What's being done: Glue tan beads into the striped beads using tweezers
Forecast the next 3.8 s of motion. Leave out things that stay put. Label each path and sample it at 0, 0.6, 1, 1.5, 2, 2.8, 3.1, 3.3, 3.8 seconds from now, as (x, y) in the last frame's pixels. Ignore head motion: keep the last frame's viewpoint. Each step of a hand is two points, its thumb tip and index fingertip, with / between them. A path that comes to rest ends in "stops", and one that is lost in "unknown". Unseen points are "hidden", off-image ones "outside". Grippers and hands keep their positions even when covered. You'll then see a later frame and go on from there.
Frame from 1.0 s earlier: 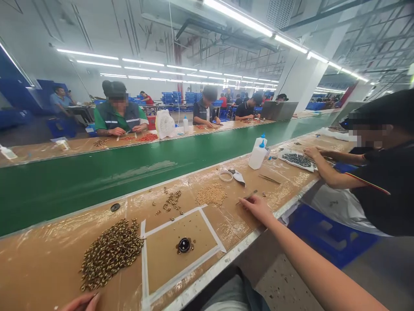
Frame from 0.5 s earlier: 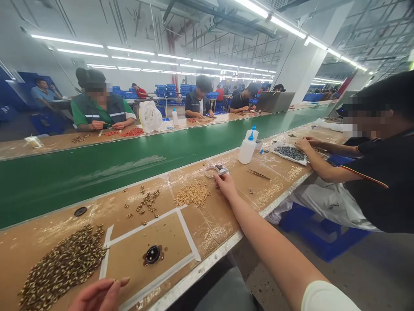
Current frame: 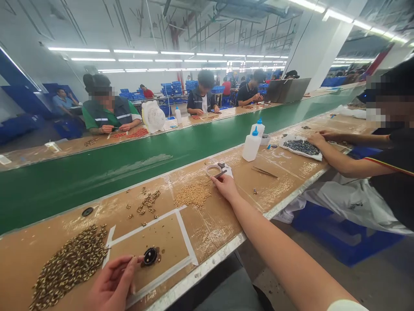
metal tweezers: (220, 174) (217, 175) (217, 175) (169, 202) (164, 210) (166, 213) (164, 216) (164, 217) (168, 203)
brown and gold striped bead: (140, 258) (130, 252) (127, 230) (147, 221) (147, 221) (149, 220) (149, 220) (150, 220) (149, 213)
left hand: (138, 259)/(130, 258) (126, 252)/(120, 253) (124, 226)/(118, 224) (144, 220)/(148, 225) (145, 220)/(145, 235) (143, 218)/(148, 227) (144, 219)/(149, 228) (145, 218)/(149, 228) (143, 215)/(151, 214)
right hand: (210, 176)/(212, 180) (209, 179)/(211, 181) (208, 178)/(211, 181) (157, 206)/(160, 210) (151, 218)/(154, 220) (152, 218)/(153, 219) (151, 221)/(150, 222) (151, 222)/(150, 222) (163, 201)/(169, 208)

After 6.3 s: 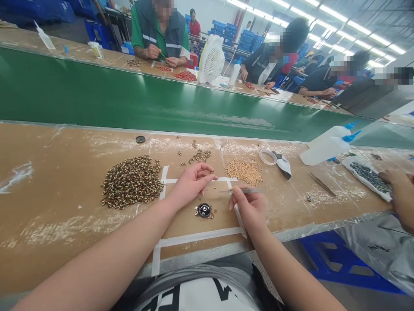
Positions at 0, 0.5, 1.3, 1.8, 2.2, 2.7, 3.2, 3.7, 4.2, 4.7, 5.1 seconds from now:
metal tweezers: (239, 191) (240, 178) (302, 185) (249, 178) (238, 176) (238, 177) (238, 177) (239, 176) (245, 175) (246, 175) (245, 183)
brown and gold striped bead: (215, 175) (216, 178) (211, 170) (216, 178) (215, 177) (215, 177) (215, 176) (214, 175) (201, 168) (206, 171) (216, 179)
left hand: (214, 175)/(212, 173) (216, 180)/(214, 178) (212, 172)/(207, 170) (214, 179)/(210, 176) (218, 179)/(211, 177) (219, 179)/(210, 178) (215, 178)/(209, 177) (214, 178)/(209, 177) (197, 171)/(199, 172) (207, 172)/(206, 177) (217, 177)/(216, 186)
right hand: (235, 186)/(232, 196) (236, 173)/(236, 185) (275, 178)/(271, 188) (243, 173)/(242, 184) (234, 171)/(233, 182) (232, 172)/(231, 182) (230, 172)/(231, 183) (236, 169)/(234, 181) (235, 172)/(233, 177) (235, 173)/(234, 178) (236, 179)/(231, 182)

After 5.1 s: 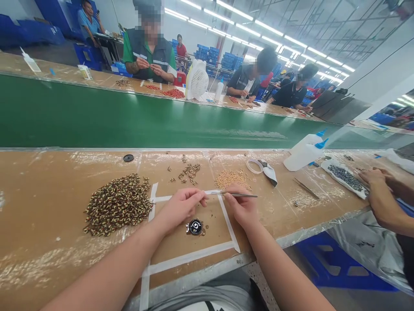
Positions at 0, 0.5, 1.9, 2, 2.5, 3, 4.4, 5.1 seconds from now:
metal tweezers: (234, 195) (232, 198) (236, 199) (235, 198) (236, 201) (229, 202) (218, 215) (228, 216)
left hand: (206, 192)/(207, 201) (211, 196)/(206, 206) (213, 197)/(206, 209) (213, 197)/(207, 209) (211, 197)/(208, 209) (162, 176)/(160, 180) (195, 188)/(196, 186) (198, 192)/(197, 190)
right hand: (225, 192)/(221, 195) (223, 197)/(218, 200) (227, 200)/(221, 202) (226, 200)/(220, 202) (225, 201)/(220, 204) (224, 200)/(221, 208) (207, 216)/(208, 224) (213, 214)/(216, 226)

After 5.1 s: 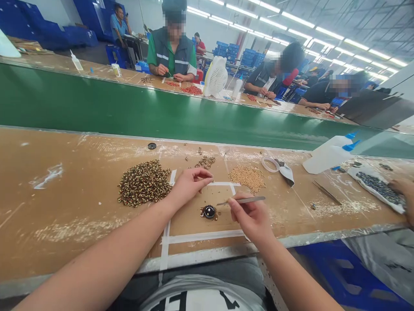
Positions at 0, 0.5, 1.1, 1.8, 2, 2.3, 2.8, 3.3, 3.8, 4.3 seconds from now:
metal tweezers: (242, 201) (242, 180) (236, 180) (236, 180) (236, 180) (237, 181) (243, 177) (239, 177) (234, 179) (215, 186)
brown and gold striped bead: (212, 178) (215, 182) (215, 181) (213, 181) (213, 181) (214, 181) hidden hidden hidden (201, 165)
left hand: (213, 178)/(212, 177) (217, 185)/(214, 181) (217, 185)/(214, 180) (214, 185)/(208, 180) (215, 184)/(206, 179) (217, 184)/(205, 178) (187, 169)/(183, 168) (173, 182)/(172, 183) (170, 182)/(171, 185) (205, 166)/(200, 163)
right hand: (227, 197)/(229, 209) (236, 174)/(235, 184) (231, 175)/(232, 186) (229, 176)/(228, 185) (230, 176)/(229, 185) (231, 176)/(229, 186) (237, 172)/(231, 177) (229, 176)/(226, 175) (229, 177)/(223, 180) (208, 187)/(206, 187)

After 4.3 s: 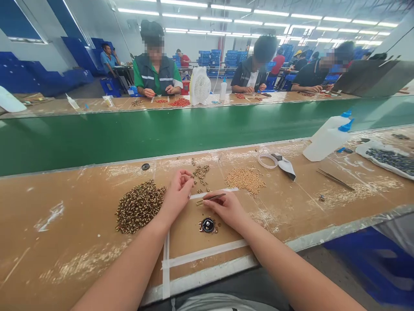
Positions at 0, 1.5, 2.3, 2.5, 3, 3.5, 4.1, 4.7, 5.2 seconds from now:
metal tweezers: (211, 199) (231, 188) (231, 188) (230, 188) (243, 180) (247, 182) (237, 185) (228, 182) (228, 192)
brown and gold striped bead: (193, 180) (208, 191) (208, 192) (205, 186) (198, 179) (201, 182) (208, 190) (202, 185) (204, 189)
small tan bead: hidden hidden hidden hidden hidden hidden (215, 190) (206, 185) (206, 190)
left hand: (196, 180)/(192, 178) (210, 188)/(205, 199) (210, 188)/(207, 198) (206, 184)/(204, 191) (198, 179)/(200, 182) (199, 181)/(204, 182) (207, 188)/(212, 194) (203, 184)/(205, 194) (206, 183)/(207, 195)
right hand: (204, 201)/(202, 201) (222, 188)/(219, 189) (224, 186)/(222, 193) (223, 188)/(223, 197) (241, 176)/(234, 180) (238, 182)/(239, 187) (230, 184)/(226, 188) (223, 181)/(218, 182) (216, 191)/(212, 191)

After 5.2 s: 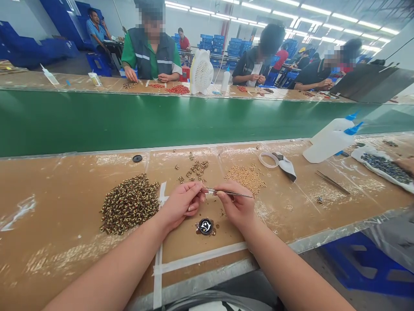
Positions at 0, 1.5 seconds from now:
metal tweezers: (231, 194) (225, 210)
left hand: (207, 182)/(205, 194) (204, 184)/(205, 182)
right hand: (218, 191)/(213, 192) (216, 209)/(219, 221)

